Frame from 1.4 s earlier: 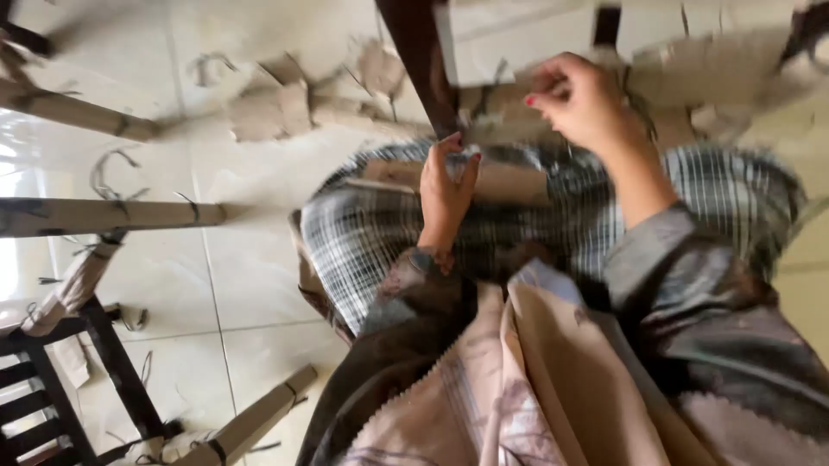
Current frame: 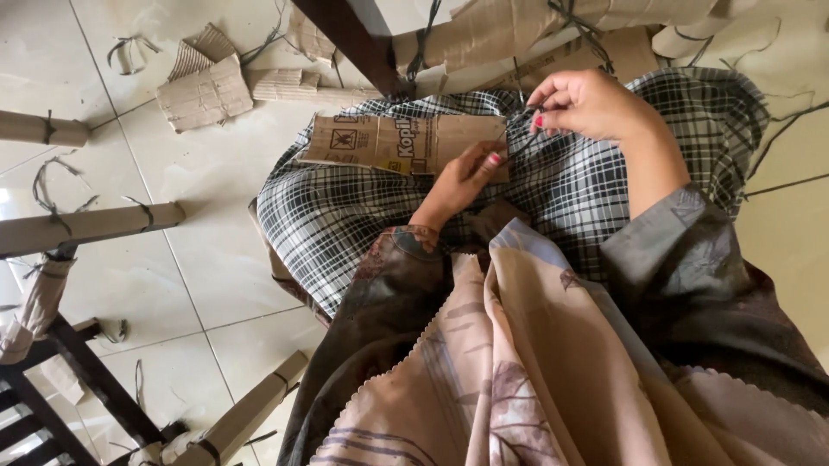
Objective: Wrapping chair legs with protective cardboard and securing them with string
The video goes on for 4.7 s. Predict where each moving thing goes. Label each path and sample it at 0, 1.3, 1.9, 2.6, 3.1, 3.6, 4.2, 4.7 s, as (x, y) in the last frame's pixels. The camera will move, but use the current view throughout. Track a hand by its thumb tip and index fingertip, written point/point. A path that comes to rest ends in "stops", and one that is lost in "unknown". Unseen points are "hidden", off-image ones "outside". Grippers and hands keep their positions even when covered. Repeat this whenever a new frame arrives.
dark raffia string: (531, 110) (649, 49) outside (658, 15) (642, 20) (658, 8) (668, 28) (698, 34)
left hand: (498, 159)/(507, 146) (510, 136)/(493, 101) outside (674, 8)/outside outside/(625, 10) (620, 31)/outside (656, 27)/(672, 11) (685, 21)/(693, 5)
right hand: (537, 123)/(530, 110) (674, 54)/(634, 62) (671, 51)/(672, 31) (661, 55)/(659, 47) (619, 53)/(617, 56) (657, 34)/(641, 54) (682, 48)/(673, 50) (695, 59)/(688, 71)

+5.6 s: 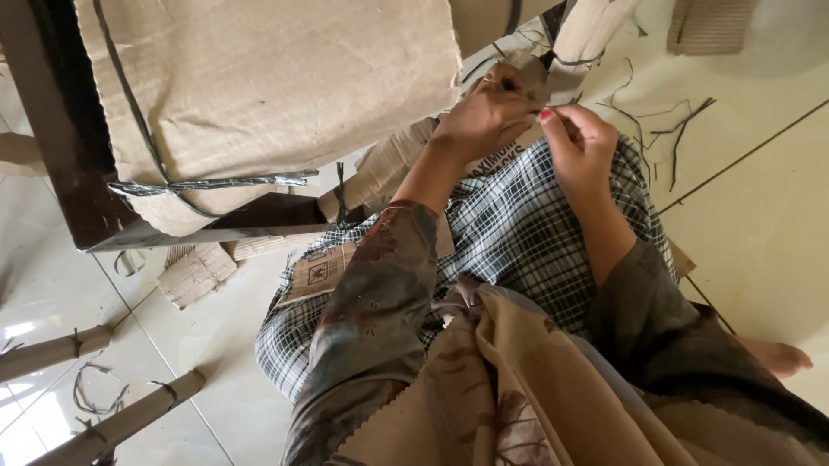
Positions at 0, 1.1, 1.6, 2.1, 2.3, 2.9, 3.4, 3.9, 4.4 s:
dark raffia string: (532, 111) (530, 103) (530, 101) (524, 88) (526, 87) (532, 111) (519, 99) (512, 97) (515, 88)
left hand: (536, 122)/(542, 110) (524, 94)/(512, 104) (527, 98)/(521, 101) (522, 114)/(523, 68) (514, 104)/(509, 55) (522, 117)/(531, 95) (506, 90)/(507, 104) (490, 60)/(498, 69) (501, 86)/(511, 92)
right hand: (543, 115)/(536, 123) (545, 116)/(536, 113) (526, 114)/(541, 101) (529, 106)/(528, 106) (526, 101)/(527, 93) (531, 103)/(523, 113) (522, 113)/(518, 110) (535, 124)/(527, 136) (526, 126)/(526, 136)

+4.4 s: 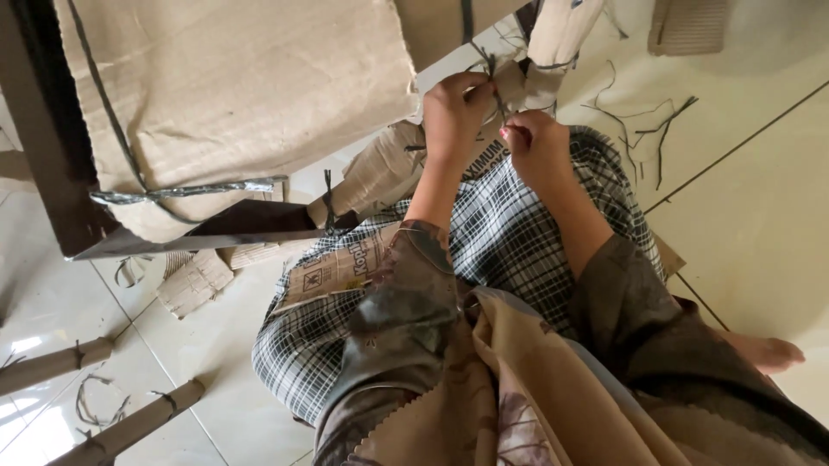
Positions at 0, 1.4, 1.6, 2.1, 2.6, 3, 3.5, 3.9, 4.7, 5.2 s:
printed brown cardboard piece: (352, 265) (352, 265) (352, 265) (352, 265) (352, 265) (352, 265) (352, 265) (352, 265) (352, 265) (308, 286)
left hand: (482, 88)/(493, 94) (491, 93)/(485, 114) (490, 93)/(483, 65) (491, 111)/(471, 67) (490, 105)/(470, 65) (496, 109)/(476, 59) (490, 107)/(478, 60) (488, 111)/(469, 92) (445, 264)/(449, 247) (376, 278)/(382, 276)
right hand: (510, 127)/(510, 137) (503, 96)/(501, 95) (503, 98)/(500, 93) (504, 96)/(501, 88) (501, 103)/(500, 96) (495, 105)/(494, 107) (497, 106)/(499, 104) (493, 106)/(497, 91) (473, 193)/(482, 172) (414, 288)/(395, 252)

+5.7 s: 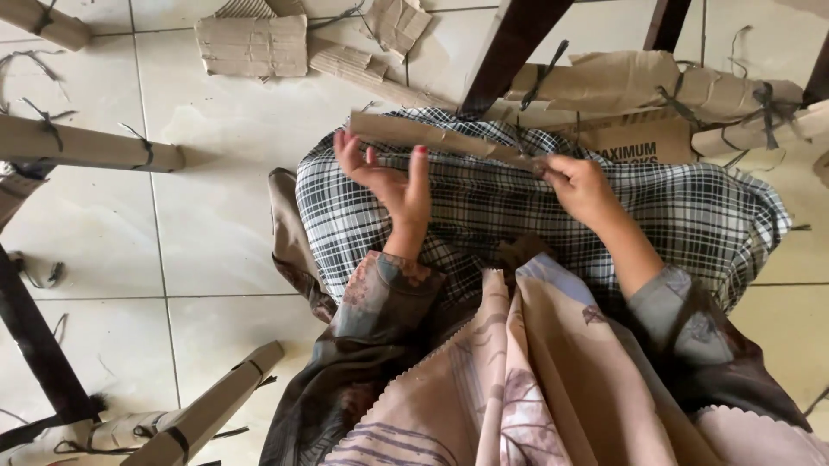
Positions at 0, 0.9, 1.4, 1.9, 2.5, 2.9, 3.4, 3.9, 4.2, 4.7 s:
printed brown cardboard piece: (443, 138) (483, 74) (489, 78) stops
left hand: (422, 146)/(355, 137) (460, 105)/(412, 69) (438, 112)/(396, 89) (439, 120)/(413, 94) (519, 178)/(520, 157) (641, 226)/(661, 225) (736, 219)/(765, 228) (674, 273)/(708, 275) (749, 252)/(753, 272) outside
right hand: (542, 172)/(531, 164) (500, 147)/(505, 132) (548, 148)/(554, 141) (604, 164)/(596, 151) (600, 208)/(608, 181) (717, 241)/(725, 228) (766, 179)/(771, 168) (709, 234)/(716, 220) (776, 234)/(767, 224) outside

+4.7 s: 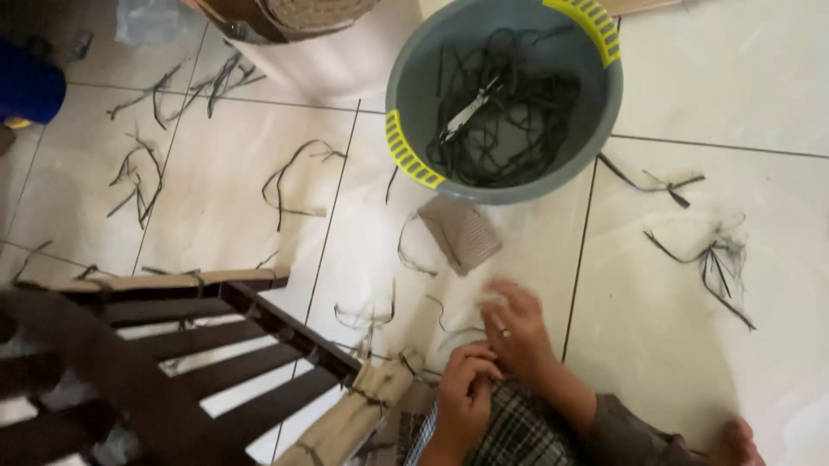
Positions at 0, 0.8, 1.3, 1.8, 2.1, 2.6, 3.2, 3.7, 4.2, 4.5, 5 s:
gray plastic basin with yellow handles: (504, 93) (520, 171) (533, 220) (569, 269) (580, 260) stops
dark raffia string: hidden hidden hidden hidden hidden (508, 336) (495, 461) outside outside outside outside
left hand: (480, 368)/(497, 378) (508, 439)/(524, 449) outside (533, 465)/(551, 447) (539, 461)/(544, 435) (543, 464)/(547, 442) outside/(482, 433) outside outside outside outside
right hand: (485, 310)/(481, 306) (514, 328)/(512, 317) (533, 403)/(542, 390) (563, 435)/(592, 435) (512, 361)/(519, 339) (502, 347)/(498, 333) outside outside outside outside outside

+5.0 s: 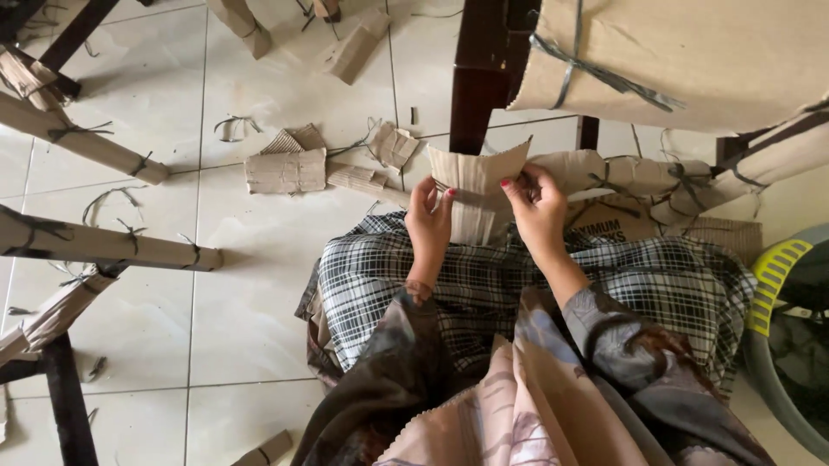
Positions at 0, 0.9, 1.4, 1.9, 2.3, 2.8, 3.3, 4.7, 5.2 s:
printed brown cardboard piece: (475, 192) (468, 166) (471, 166) (471, 168) (474, 172) (470, 210) (470, 210) (465, 167) (468, 152)
dark raffia string: (532, 185) (566, 141) (549, 141) (540, 145) (523, 146) (528, 127) (502, 134) (441, 176) (460, 172)
left hand: (447, 191)/(430, 178) (486, 172)/(442, 152) (488, 178)/(442, 154) (488, 179)/(442, 154) (492, 185)/(438, 156) (408, 164)/(401, 165) (432, 165)/(434, 148) (448, 188)/(451, 182) (469, 189)/(470, 192)
right hand: (503, 181)/(518, 170) (572, 151)/(571, 153) (572, 152)/(569, 149) (567, 149)/(561, 151) (532, 149)/(531, 148) (539, 129)/(539, 131) (518, 140)/(519, 134) (486, 163)/(508, 148) (480, 178)/(468, 171)

